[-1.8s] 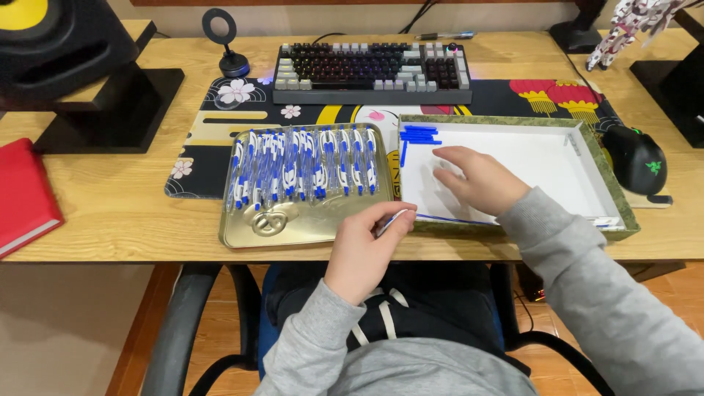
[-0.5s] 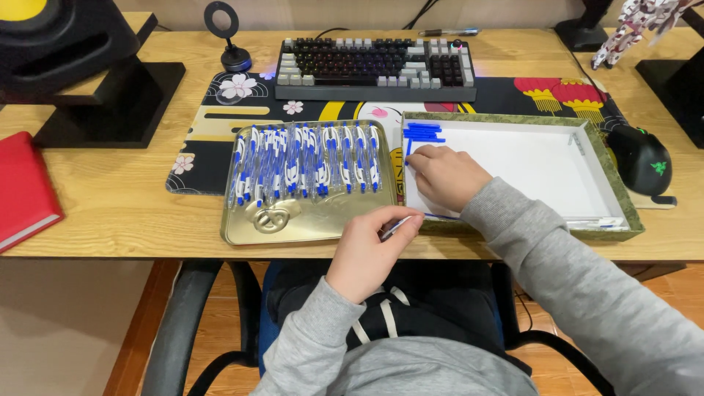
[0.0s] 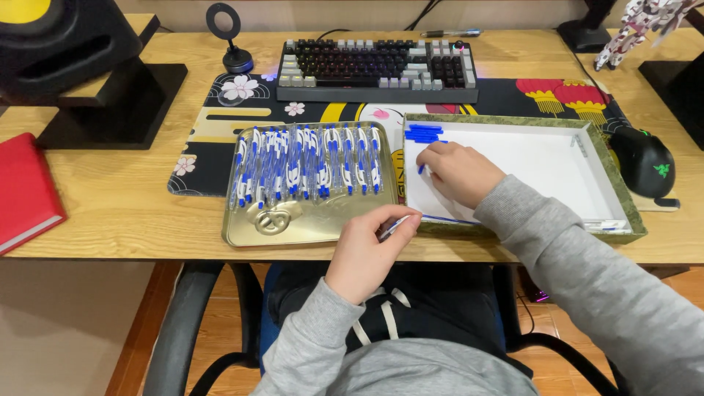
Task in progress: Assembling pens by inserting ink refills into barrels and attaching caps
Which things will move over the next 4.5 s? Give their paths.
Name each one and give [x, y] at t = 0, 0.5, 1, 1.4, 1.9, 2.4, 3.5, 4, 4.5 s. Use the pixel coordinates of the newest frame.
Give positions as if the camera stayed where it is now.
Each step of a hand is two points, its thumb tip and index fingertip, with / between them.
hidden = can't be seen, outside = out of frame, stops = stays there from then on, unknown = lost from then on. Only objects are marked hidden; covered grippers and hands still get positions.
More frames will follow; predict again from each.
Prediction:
clear pen barrel with white clip: [392, 229] [395, 228] [393, 228] [392, 224] [392, 226] [391, 226] [400, 230] [399, 230] [375, 216]
blue pen plunger cap: [422, 167] [424, 169] [446, 173] [427, 185] [429, 194] [428, 197] [432, 217] [427, 214] hidden
left hand: [416, 220]/[422, 214] [417, 222]/[422, 214] [416, 220]/[421, 214] [416, 217]/[416, 208] [417, 215]/[419, 206] [414, 213]/[417, 205] [425, 220]/[426, 211] [422, 220]/[425, 217] [388, 202]/[397, 203]
right hand: [436, 174]/[424, 165] [436, 178]/[422, 163] [455, 179]/[447, 168] [431, 196]/[416, 156] [432, 195]/[419, 169] [432, 195]/[422, 167] [436, 207]/[425, 214] [445, 225]/[426, 200] [454, 215]/[434, 190]

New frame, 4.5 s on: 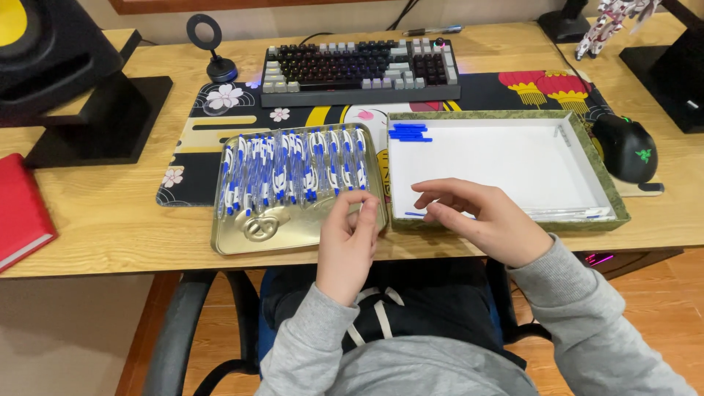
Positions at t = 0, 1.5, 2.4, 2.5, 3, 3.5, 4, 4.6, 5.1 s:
clear pen barrel with white clip: [356, 218] [309, 132] [315, 137] hidden hidden hidden hidden hidden hidden
clear pen barrel with white clip: hidden hidden hidden hidden hidden [553, 214] [458, 171] [429, 184] [429, 184]
left hand: [369, 203]/[378, 203] [309, 139]/[307, 130] [315, 143]/[314, 136] [322, 135]/[319, 130] [455, 245]/[453, 217] [443, 237]/[444, 211] [455, 217]/[441, 172] [414, 221]/[421, 209] [413, 220]/[421, 208]
right hand: [432, 212]/[413, 189] [450, 206]/[422, 195] [461, 198]/[449, 188] [470, 208]/[469, 206] [509, 216]/[505, 208] [522, 210]/[521, 212] [487, 142]/[486, 135] [489, 158]/[518, 146] [508, 145]/[540, 137]

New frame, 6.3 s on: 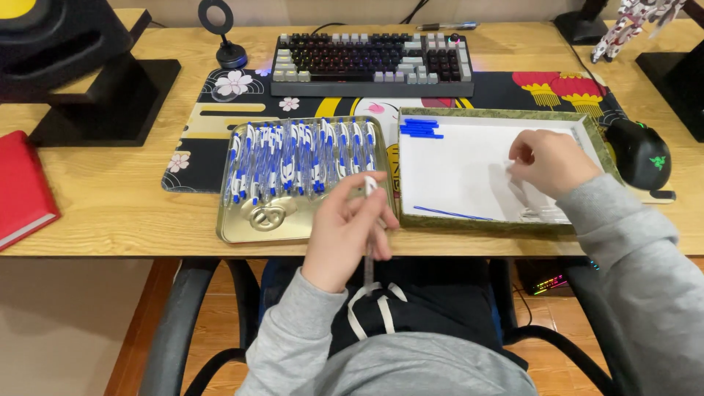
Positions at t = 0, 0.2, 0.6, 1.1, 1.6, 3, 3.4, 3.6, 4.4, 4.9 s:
clear pen barrel with white clip: [370, 229] [406, 223] [413, 227] [414, 228] [408, 226] [403, 228] stops
small metal spring: [510, 167] [464, 183] [439, 209] [435, 215] hidden hidden hidden hidden hidden hidden
blue ink refill: hidden hidden hidden [459, 219] [450, 216] [462, 169] [458, 171] [458, 167] [452, 172] [455, 172]
left hand: [381, 193]/[385, 179] [425, 213]/[442, 212] [433, 224]/[440, 217] [436, 227]/[435, 216] [425, 223]/[429, 211] [423, 223]/[429, 215] [425, 222]/[429, 218] [427, 220]/[431, 223] [422, 218]/[422, 216] [422, 218]/[423, 217]
right hand: [521, 166]/[515, 163] [469, 176]/[476, 165] [449, 204]/[448, 192] [440, 215]/[438, 206] [446, 218]/[449, 213] [462, 176]/[440, 138] [454, 173]/[450, 155] [455, 168]/[462, 159] [477, 146]/[480, 134] [478, 146]/[481, 141]

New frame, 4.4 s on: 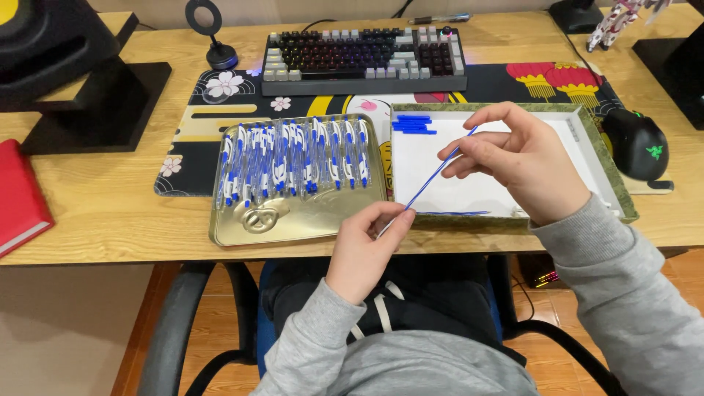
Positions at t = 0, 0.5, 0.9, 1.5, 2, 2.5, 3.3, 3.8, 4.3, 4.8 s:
blue ink refill: [439, 169] [441, 169] [429, 187] hidden hidden hidden hidden hidden hidden hidden
blue pen plunger cap: hidden hidden [417, 132] [417, 132] [421, 132] [442, 147] [424, 153] [410, 183] [405, 192] [405, 203]
left hand: [411, 216]/[411, 214] [411, 216]/[412, 215] [412, 216]/[414, 215] [411, 217]/[413, 207] [406, 214]/[409, 204] [409, 217]/[413, 208] [405, 212]/[404, 206] [401, 207]/[400, 199] [400, 206]/[399, 200] [406, 210]/[403, 200]
right hand: [463, 141]/[466, 130] [464, 142]/[467, 137] [454, 154]/[454, 160] [414, 160]/[415, 134] [426, 156]/[425, 136] [453, 154]/[443, 141] [425, 165]/[418, 132] [411, 184]/[409, 158] [410, 180]/[408, 172] [410, 201]/[409, 193]

